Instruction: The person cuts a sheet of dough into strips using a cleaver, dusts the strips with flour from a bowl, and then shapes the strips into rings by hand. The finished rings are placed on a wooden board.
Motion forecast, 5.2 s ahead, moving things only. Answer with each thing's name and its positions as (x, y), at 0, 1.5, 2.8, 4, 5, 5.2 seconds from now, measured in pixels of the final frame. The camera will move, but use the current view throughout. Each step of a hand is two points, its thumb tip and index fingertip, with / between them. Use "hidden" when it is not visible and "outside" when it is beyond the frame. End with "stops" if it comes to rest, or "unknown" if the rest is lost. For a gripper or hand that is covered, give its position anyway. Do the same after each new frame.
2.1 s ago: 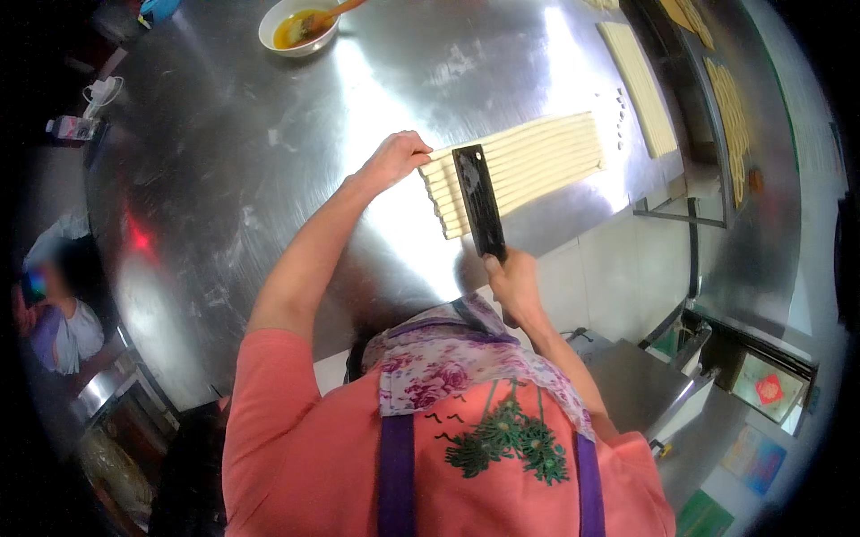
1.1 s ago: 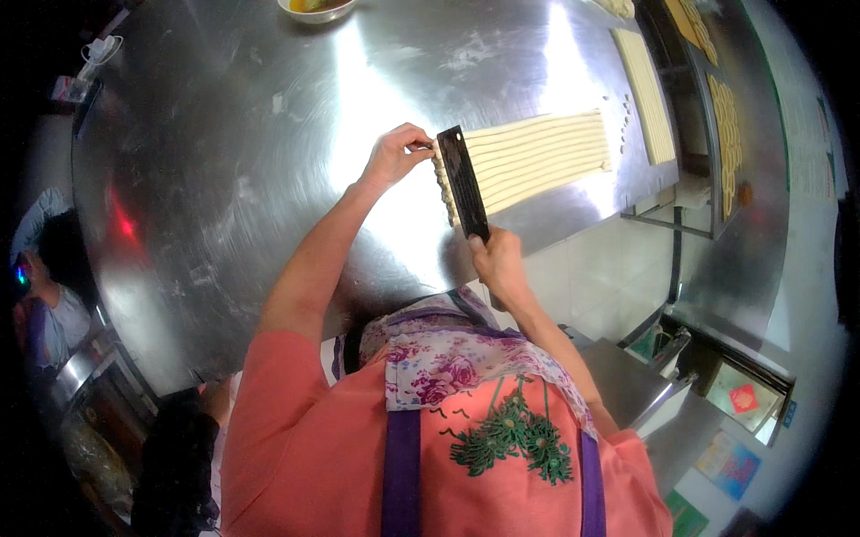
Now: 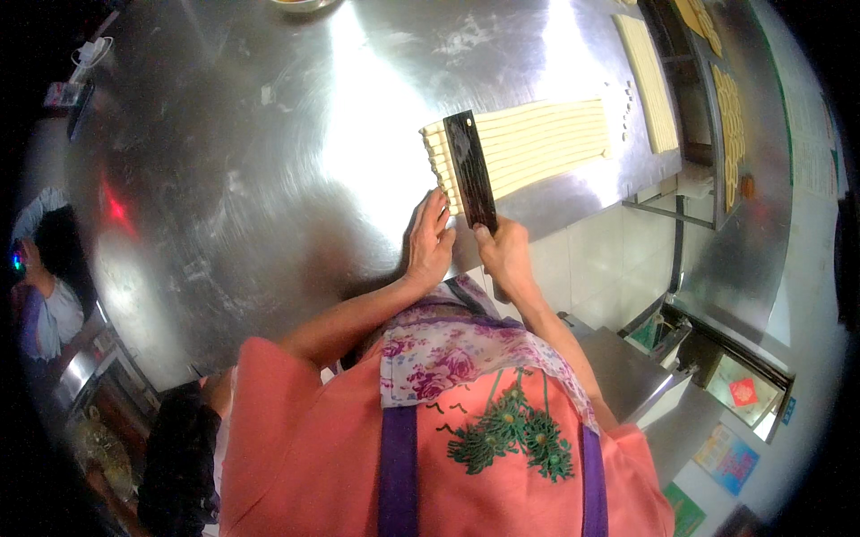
black cleaver: (470, 175) (457, 172) (403, 188) (451, 191) (648, 187) (653, 176)
small dough trimmings: hidden hidden (393, 204) hidden (578, 128) (586, 116)
left hand: (448, 229)/(437, 187) (425, 133)/(422, 128) (371, 164)/(373, 155) (403, 185)/(391, 137) (589, 108)/(583, 123) (586, 146)/(572, 145)
right hand: (481, 228)/(481, 232) (469, 223)/(472, 226) (419, 238)/(430, 245) (452, 248)/(462, 266) (630, 218)/(635, 225) (639, 208)/(644, 213)

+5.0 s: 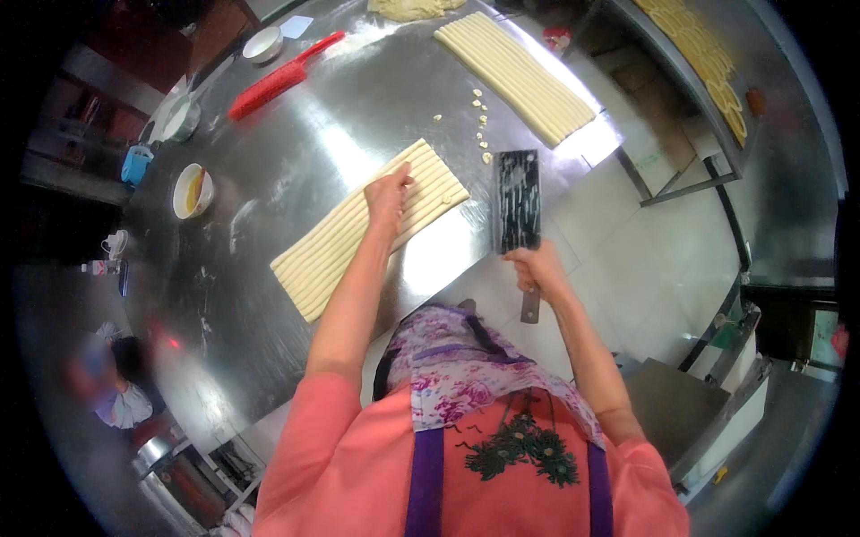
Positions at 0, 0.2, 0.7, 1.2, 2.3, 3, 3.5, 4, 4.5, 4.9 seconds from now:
black cleaver: (519, 204) (530, 184) (527, 132) (500, 99) (515, 69) (518, 70) (533, 62) (541, 59) (545, 77) (501, 21)
small dough trimmings: (404, 192) (414, 172) (437, 128) (460, 136) hidden hidden hidden hidden hidden hidden
left hand: (405, 164)/(408, 183) (444, 198)/(429, 206) (453, 125)/(446, 128) (491, 149)/(436, 130) (474, 90)/(459, 81) (398, 42)/(398, 51) outside (409, 2)/(406, 6) (526, 153)/(508, 155) (547, 145)/(527, 150)
right hand: (508, 257)/(519, 262) (525, 235)/(537, 237) (540, 175)/(547, 178) (526, 124)/(541, 133) (544, 91)/(554, 89) (547, 90)/(561, 93) (552, 81)/(561, 84) (574, 73)/(580, 80) (582, 81)/(584, 81) (537, 25)/(537, 26)

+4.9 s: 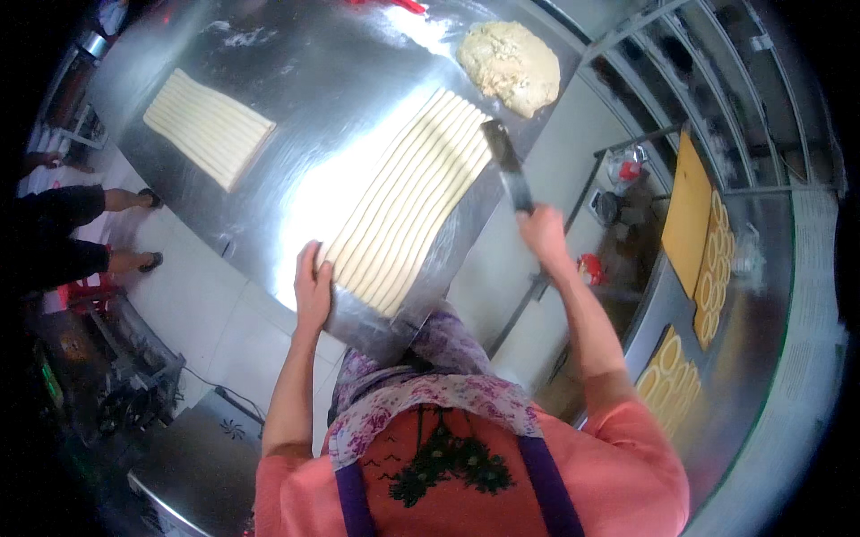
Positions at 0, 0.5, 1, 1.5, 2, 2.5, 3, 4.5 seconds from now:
black cleaver: (508, 166) (475, 122) (477, 125) (477, 112) (477, 111) (478, 110) (478, 117) (411, 170)
left hand: (325, 263)/(316, 242) (334, 235)/(322, 221) (430, 113)/(425, 105) (441, 106)/(435, 102) (444, 105)/(436, 100) (445, 103)/(438, 99) (448, 105)/(441, 101) (304, 281)/(293, 269)
right hand: (525, 214)/(529, 216) (506, 149)/(505, 150) (509, 145)/(508, 146) (505, 144)/(511, 148) (514, 137)/(519, 141) (518, 139)/(520, 142) (513, 146)/(519, 147) (451, 205)/(464, 206)

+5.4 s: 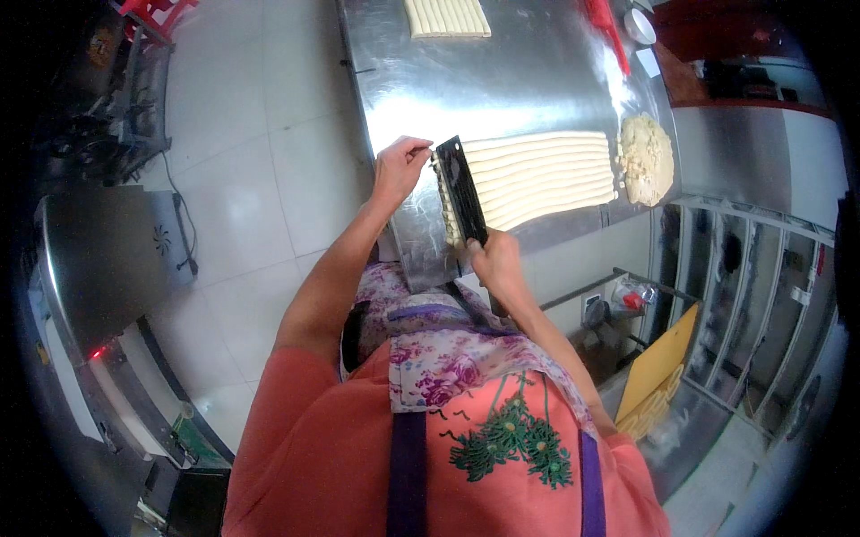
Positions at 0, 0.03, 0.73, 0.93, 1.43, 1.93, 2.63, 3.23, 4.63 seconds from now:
black cleaver: (461, 191) (461, 191) (459, 197) (460, 201) (456, 208) (452, 170) (523, 167) (535, 189) (653, 228)
small dough trimmings: (447, 212) (447, 212) (447, 212) (447, 212) (447, 212) (436, 195) (437, 199) hidden hidden
left hand: (428, 152)/(429, 143) (429, 152)/(430, 143) (442, 146)/(436, 148) (453, 148)/(446, 150) (458, 160)/(445, 162) (425, 128)/(436, 120) (450, 225)/(442, 150) (423, 162)/(440, 143) (568, 88)/(567, 70)
right hand: (473, 243)/(475, 243) (473, 243)/(475, 243) (468, 252)/(476, 253) (468, 250)/(476, 251) (459, 256)/(465, 254) (449, 222)/(456, 233) (506, 215)/(510, 233) (516, 239)/(521, 257) (631, 260)/(627, 267)

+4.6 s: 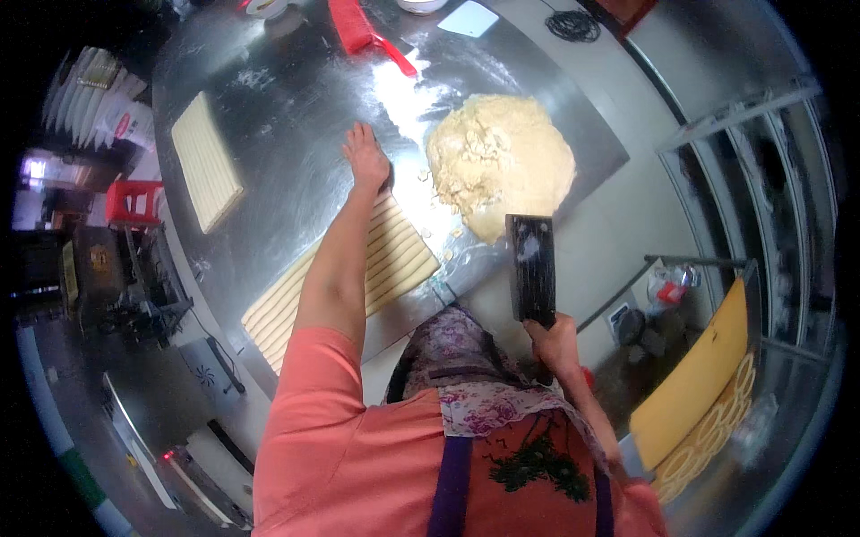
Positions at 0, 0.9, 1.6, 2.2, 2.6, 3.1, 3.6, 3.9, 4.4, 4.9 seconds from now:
black cleaver: (532, 270) (583, 161) (526, 142) (536, 133) (525, 147) (504, 77) (494, 74) (494, 124) stops
left hand: (375, 144)/(366, 125) (446, 176)/(421, 171) (457, 222)/(428, 211) (473, 191)/(435, 175) (472, 191)/(437, 176) (466, 191)/(427, 189) (472, 195)/(430, 191) (380, 320)/(373, 273) (429, 426)/(430, 408) (453, 457)/(455, 455)
right hand: (528, 323)/(532, 329) (604, 207)/(614, 212) (560, 186)/(574, 188) (559, 170)/(574, 178) (572, 181)/(571, 169) (541, 86)/(532, 72) (521, 75)/(514, 55) (445, 355)/(398, 347) (441, 373)/(445, 359) (393, 413)/(393, 402)

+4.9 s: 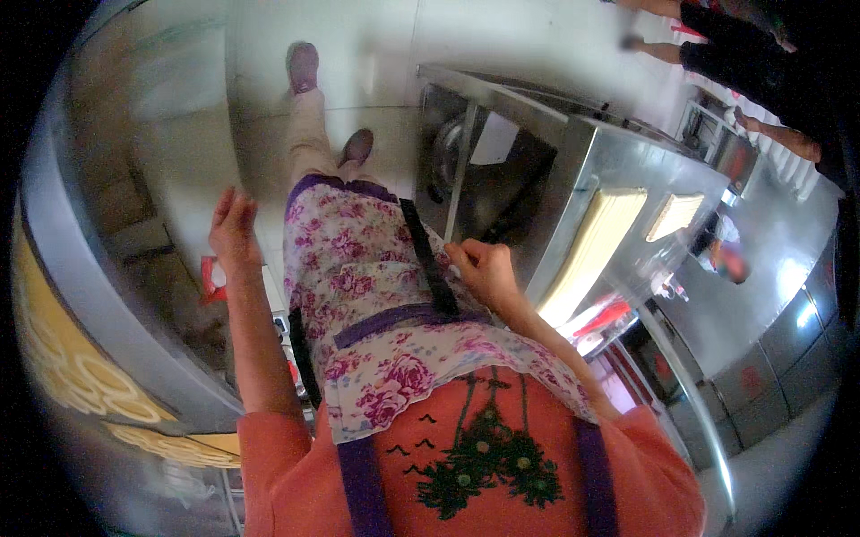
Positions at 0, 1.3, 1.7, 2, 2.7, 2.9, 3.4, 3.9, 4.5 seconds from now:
left hand: (238, 198)/(231, 189) outside outside outside (519, 72)/(512, 69) (448, 140)/(440, 142) (481, 148)/(484, 170) (520, 139)/(519, 143) (567, 250)/(564, 245)
right hand: (448, 249)/(463, 261) (570, 98)/(575, 103) (567, 161)/(573, 169) (572, 148)/(580, 154) (651, 115)/(621, 125) (521, 212)/(479, 210) (315, 206)/(308, 193) (371, 263)/(357, 248) (535, 377)/(523, 364)

